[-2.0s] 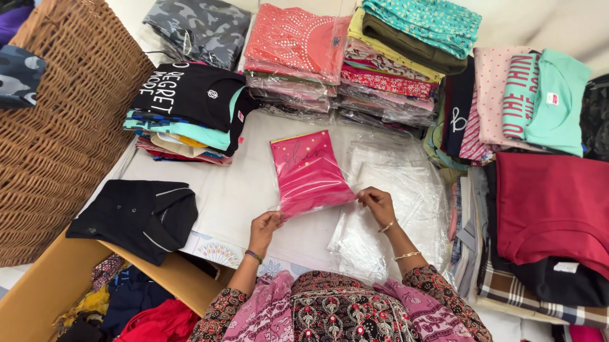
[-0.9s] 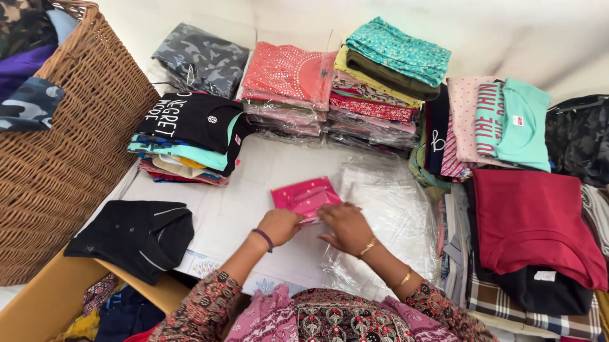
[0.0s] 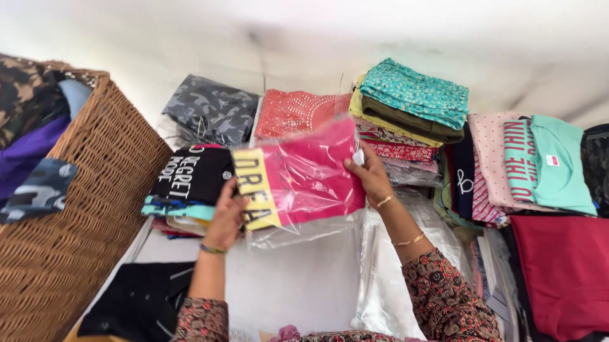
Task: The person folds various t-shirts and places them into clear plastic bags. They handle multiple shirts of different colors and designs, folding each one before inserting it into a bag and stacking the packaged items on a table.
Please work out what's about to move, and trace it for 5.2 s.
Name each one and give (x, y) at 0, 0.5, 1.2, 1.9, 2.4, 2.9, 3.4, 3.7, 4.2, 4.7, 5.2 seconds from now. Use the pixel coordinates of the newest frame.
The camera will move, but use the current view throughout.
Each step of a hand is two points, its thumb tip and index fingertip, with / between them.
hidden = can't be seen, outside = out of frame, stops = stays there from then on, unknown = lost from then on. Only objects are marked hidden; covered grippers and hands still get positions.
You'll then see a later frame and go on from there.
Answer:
pink t-shirt in clear plastic bag: (299, 182) (302, 123) (306, 116) stops
clear plastic bag: hidden hidden hidden (400, 272) (402, 284) (379, 274) (331, 260) (327, 267) (335, 303) (316, 260) (311, 260)
left hand: (247, 197)/(243, 177) (260, 134)/(261, 121) (267, 127)/(256, 112) (320, 319)/(315, 288) (372, 302)/(356, 271) (339, 279)/(317, 256) (302, 264)/(296, 270) (303, 284)/(303, 282) (297, 326)/(293, 317) (328, 329)/(327, 288) (340, 316)/(328, 283)
right hand: (346, 162)/(348, 140) (333, 125)/(353, 92) (324, 145)/(328, 121) (402, 287)/(403, 274) (387, 286)/(388, 258) (349, 318)/(347, 299) (375, 311)/(373, 304) (363, 300)/(366, 283) (361, 290)/(357, 275) (356, 256)/(356, 252) (347, 274)/(354, 262)

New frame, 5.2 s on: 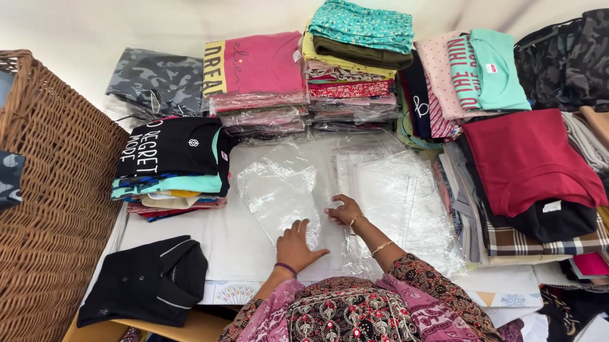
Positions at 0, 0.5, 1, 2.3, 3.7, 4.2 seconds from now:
black t-shirt with white lettering: (172, 147) (172, 147) (172, 147) (171, 150) (290, 177) (288, 201)
clear plastic bag: (284, 199) (282, 198) (277, 199) (267, 212) (267, 212) (283, 194)
left hand: (323, 246)/(307, 221) (325, 273)/(309, 225) (302, 232)/(304, 230) (123, 165)/(121, 177) (271, 176)/(262, 155) (315, 230)/(310, 218)
right hand: (325, 212)/(330, 201) (333, 224)/(336, 197) (322, 223)/(335, 193) (306, 228)/(299, 212) (328, 169)/(304, 176) (299, 209)/(301, 198)

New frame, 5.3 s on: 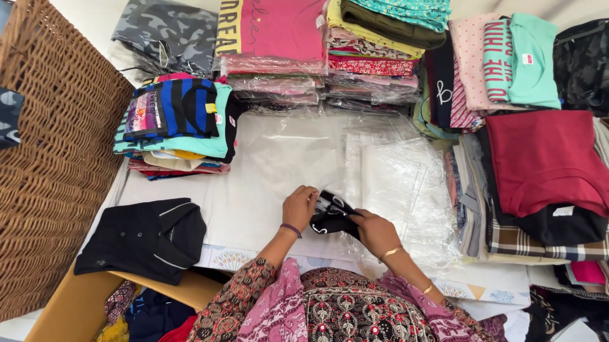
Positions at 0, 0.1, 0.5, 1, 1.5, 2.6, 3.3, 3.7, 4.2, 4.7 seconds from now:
black t-shirt with white lettering: (333, 215) (336, 204) (298, 166) (297, 185) (295, 181) (292, 181) (292, 195) (294, 193) (294, 175) (294, 148)
clear plastic bag: (303, 171) (296, 169) (295, 176) (297, 189) (295, 188) (293, 189) (291, 198) (292, 200) (295, 182) (294, 154)
left hand: (317, 193)/(316, 194) (323, 197)/(322, 196) (347, 225)/(347, 219) (291, 219)/(273, 195) (299, 253)/(297, 222) (269, 233)/(276, 231) (280, 232)/(251, 217) (268, 245)/(250, 236) (269, 226)/(261, 205) (260, 194)/(263, 194)
right hand: (354, 226)/(351, 217) (355, 222)/(350, 211) (310, 192)/(312, 172) (313, 228)/(304, 206) (359, 234)/(350, 228) (345, 208)/(337, 205) (347, 201)/(344, 195) (338, 230)/(349, 225) (349, 189)/(345, 176) (345, 166)/(342, 162)

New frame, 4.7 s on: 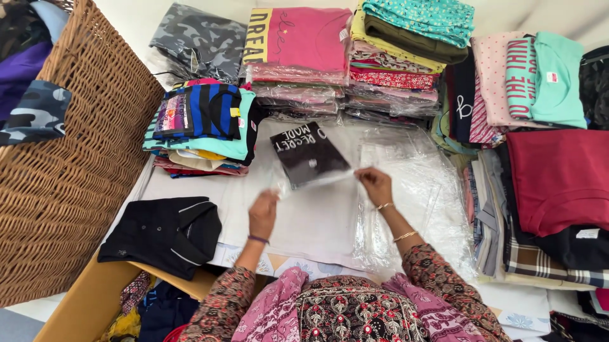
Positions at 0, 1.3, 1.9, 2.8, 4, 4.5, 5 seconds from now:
black t-shirt with white lettering: (309, 155) (292, 70) (308, 24) (286, 30) stops
clear plastic bag: (309, 161) (295, 79) (308, 28) (286, 34) stops
blue and black striped t-shirt: (198, 112) (198, 112) (198, 112) (196, 115) (124, 182) (146, 231) (142, 232)
clear plastic bag: hidden hidden hidden (405, 191) (388, 163) (387, 175) (317, 179)
left hand: (274, 198)/(277, 198) (251, 86)/(246, 69) (268, 55)/(262, 44) (173, 125)/(158, 141) (144, 180)/(124, 165) (160, 235)/(115, 253) (274, 174)/(271, 169)
right hand: (359, 176)/(356, 171) (351, 52)/(346, 26) (349, 57)/(355, 33) (397, 196)/(396, 193) (428, 156)/(431, 153) (387, 157)/(386, 152) (348, 161)/(345, 160)

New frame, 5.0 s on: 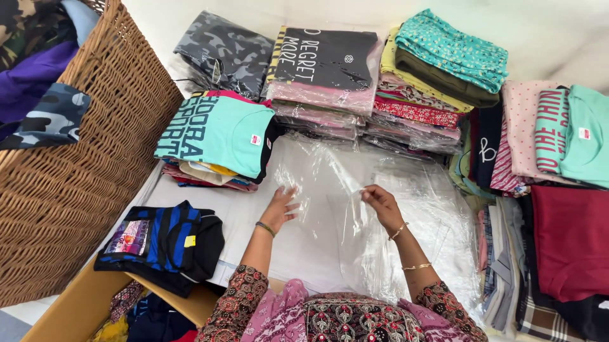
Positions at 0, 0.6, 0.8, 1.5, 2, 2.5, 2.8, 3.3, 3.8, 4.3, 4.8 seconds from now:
mint green printed t-shirt: (215, 133) (215, 133) (215, 133) (216, 131) (215, 125) (223, 162) (323, 207) (328, 208) (384, 212) (373, 246) (393, 244)
clear plastic bag: (333, 204) (307, 180) (316, 200) (317, 212) (317, 212) (317, 212) (317, 212) (317, 212) (311, 211) (310, 209) (315, 209)
left hand: (291, 193)/(287, 186) (275, 177)/(262, 186) (314, 215)/(325, 205) (202, 136)/(178, 149) (211, 120)/(180, 122) (246, 154)/(236, 145) (316, 193)/(302, 180) (343, 249)/(334, 233) (329, 272)/(327, 243) (325, 231)/(327, 227) (327, 244)/(325, 237)
right hand: (367, 192)/(365, 190) (337, 228)/(342, 204) (333, 253)/(333, 228) (365, 226)/(366, 213) (367, 231)/(366, 222) (371, 212)/(360, 204) (362, 191)/(345, 196) (318, 217)/(327, 205) (380, 213)/(382, 207) (376, 256)/(381, 250) (392, 253)/(394, 245)

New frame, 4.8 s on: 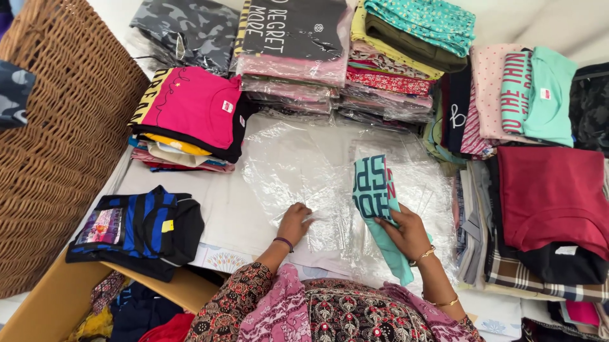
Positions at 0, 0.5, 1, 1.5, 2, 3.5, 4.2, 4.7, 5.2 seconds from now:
mint green printed t-shirt: (381, 209) (379, 208) (382, 208) (379, 209) (391, 208) (328, 191) (328, 197) (307, 178) (307, 178)
clear plastic bag: (300, 185) (300, 184) (303, 182) (303, 218) (295, 187) (331, 196) (328, 205) (310, 193) (309, 192)
left hand: (313, 219)/(310, 213) (311, 197)/(313, 199) (308, 190)/(307, 164) (255, 229)/(236, 209) (283, 220)/(286, 214) (364, 245)/(375, 230) (306, 211)/(287, 190) (281, 235)/(295, 211) (285, 238)/(291, 226)
right hand: (378, 220)/(379, 213) (374, 223)/(377, 217) (377, 222)/(380, 215) (374, 221)/(378, 216) (388, 219)/(394, 218) (330, 204)/(327, 188) (325, 225)/(332, 201) (348, 239)/(341, 234) (362, 223)/(356, 220)

